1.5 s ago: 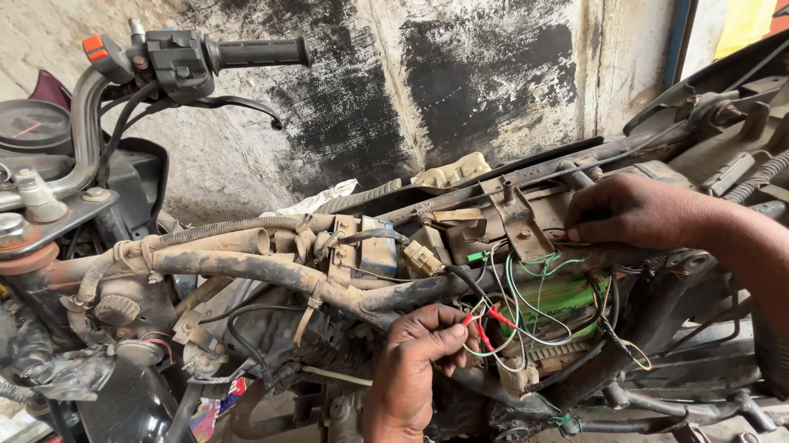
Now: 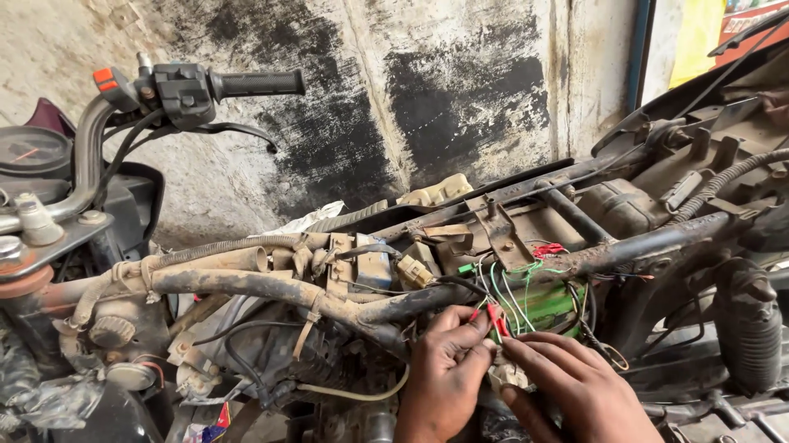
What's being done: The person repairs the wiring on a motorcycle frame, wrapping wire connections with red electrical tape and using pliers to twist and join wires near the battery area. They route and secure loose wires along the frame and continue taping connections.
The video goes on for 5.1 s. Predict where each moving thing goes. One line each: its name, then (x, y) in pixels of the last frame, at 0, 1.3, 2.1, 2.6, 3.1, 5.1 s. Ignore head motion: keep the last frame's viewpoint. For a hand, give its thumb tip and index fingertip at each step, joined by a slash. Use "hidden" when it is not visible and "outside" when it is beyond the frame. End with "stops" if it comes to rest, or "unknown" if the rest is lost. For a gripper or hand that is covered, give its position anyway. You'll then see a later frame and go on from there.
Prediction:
red-taped green and white motorcycle wires: (491, 315) (494, 309) (494, 313) (501, 316) (510, 303) hidden
left hand: (489, 340)/(500, 315) (492, 324)/(502, 312) (484, 322)/(497, 310) (496, 324)/(499, 324) (505, 321)/(493, 325) unknown
right hand: (508, 393)/(506, 342) (504, 321)/(509, 318) (512, 327)/(502, 306) (578, 313)/(587, 313) outside outside

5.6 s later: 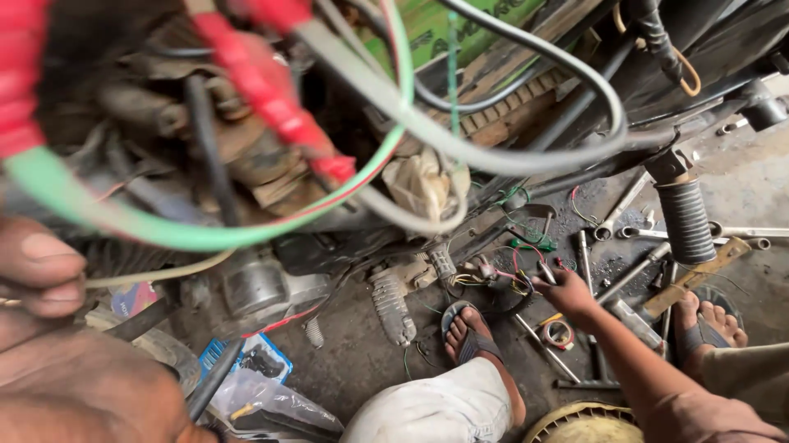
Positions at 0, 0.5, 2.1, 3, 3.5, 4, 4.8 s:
multicolored wire harness with black rubber boot: (499, 276) (514, 303) (715, 312) (740, 313) (722, 338) (707, 355) (711, 355)
green-handled needle-nose pliers: (546, 271) hidden outside outside (736, 276) (726, 271) outside
right hand: (532, 282)/(537, 287) (545, 349)/(547, 337) (749, 281)/(764, 288) outside (687, 291)/(680, 274) (688, 288)/(686, 258) outside/(763, 268)

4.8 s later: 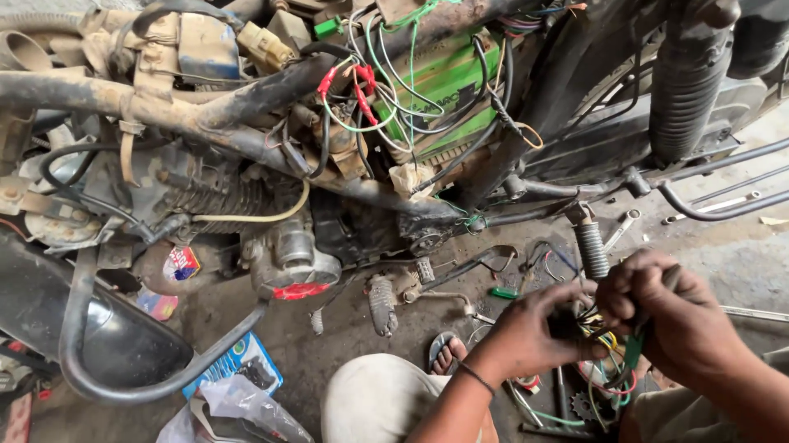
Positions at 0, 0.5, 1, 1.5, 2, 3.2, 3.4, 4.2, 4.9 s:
multicolored wire harness with black rubber boot: (589, 330) (585, 336) (580, 339) (582, 329) (572, 319) (592, 352) (646, 318) (584, 352) (569, 344)
green-handled needle-nose pliers: (647, 317) (694, 308) (686, 301) (696, 307) (670, 361) (730, 376) (723, 368) (695, 341) (605, 312)
left hand: (600, 353)/(583, 292) (581, 334)/(577, 304) (565, 348)/(577, 317) (561, 324)/(579, 308) (522, 294)/(541, 275) (577, 363)/(571, 339) (538, 342)/(524, 347) (585, 347)/(590, 325) (558, 309)/(555, 307)
right hand: (647, 270)/(626, 281) (683, 241)/(671, 276) (685, 239)/(668, 257) (708, 255)/(691, 273) (645, 353)/(635, 356) (736, 274)/(714, 299) (731, 265)/(712, 289) (709, 272)/(692, 290) (578, 306)/(567, 296)

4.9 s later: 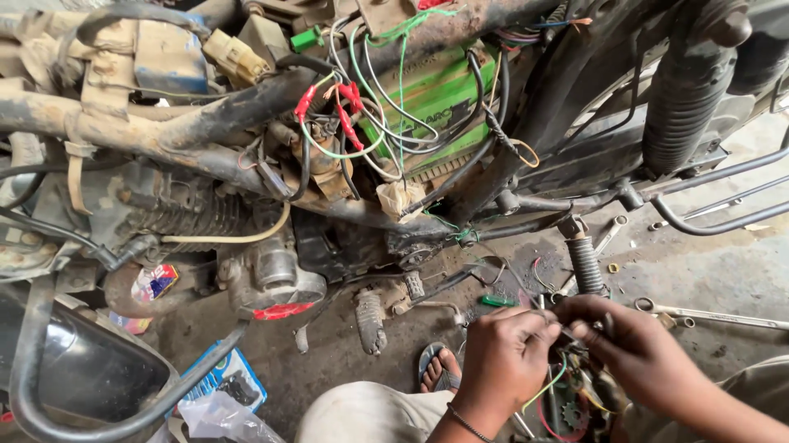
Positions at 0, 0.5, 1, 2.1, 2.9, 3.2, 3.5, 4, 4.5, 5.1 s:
multicolored wire harness with black rubber boot: (570, 363) (553, 356) (536, 292) (509, 267) (525, 265) (548, 279) (537, 271) (553, 281) (573, 291) (594, 324)
green-handled needle-nose pliers: (605, 327) hidden hidden (582, 279) (541, 348) (534, 333) (534, 340) (540, 320) (547, 326) (560, 334)
left hand: (558, 327)/(554, 324) (549, 322)/(554, 315) (532, 311)/(541, 310) (479, 285)/(487, 284) (492, 288)/(501, 286) (512, 300)/(520, 300) (499, 294)/(509, 289) (521, 305)/(527, 300) (535, 317)/(545, 304) (550, 332)/(559, 328)
right hand: (577, 321)/(565, 310) (560, 326)/(566, 319) (568, 359)/(543, 336) (587, 337)/(586, 332) (587, 391)/(532, 376) (573, 370)/(530, 350) (576, 373)/(540, 350) (573, 356)/(534, 337) (558, 340)/(538, 343) (562, 349)/(547, 384)

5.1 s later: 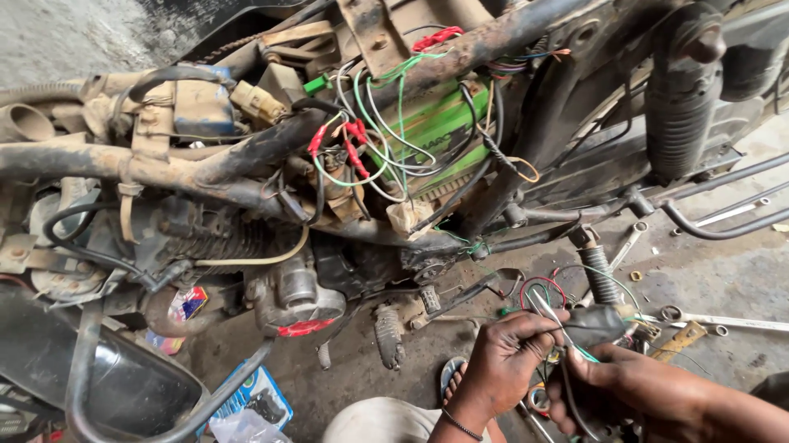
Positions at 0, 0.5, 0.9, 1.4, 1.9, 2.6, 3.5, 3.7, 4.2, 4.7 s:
multicolored wire harness with black rubber boot: (592, 326) (593, 332) (611, 349) (564, 332) (497, 325) (511, 324) (539, 342) (537, 340) (539, 381) (532, 389)
green-handled needle-nose pliers: (562, 337) (563, 332) (586, 352) (596, 351) (567, 329) (562, 341) (563, 328) (565, 316) (561, 335) (565, 348)
left hand: (550, 335)/(558, 331) (550, 331)/(541, 288) (575, 366)/(581, 353) (556, 348)/(553, 337) (542, 337)/(529, 341) (557, 349)/(529, 355) (545, 332)/(530, 349) (541, 318)/(529, 335) (538, 335)/(540, 349) (546, 343)/(561, 359)
right hand: (564, 352)/(552, 387) (571, 344)/(592, 390) (614, 360)/(617, 430) (627, 371)/(569, 363) (573, 362)/(569, 341) (585, 368)/(569, 386) (562, 351)/(556, 370) (563, 333)/(557, 354) (560, 359)/(544, 324) (572, 369)/(545, 331)

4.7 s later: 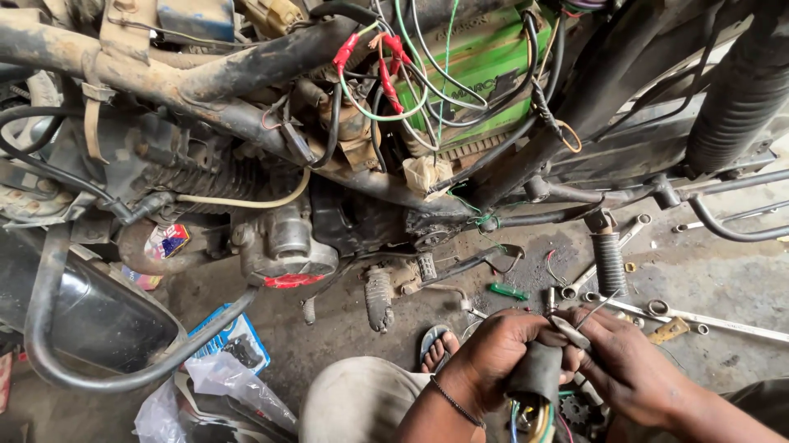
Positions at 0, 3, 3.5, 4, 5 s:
multicolored wire harness with black rubber boot: (536, 373) hidden hidden (519, 322) (520, 288)
green-handled needle-nose pliers: (572, 335) hidden (571, 365) (565, 351) (570, 320)

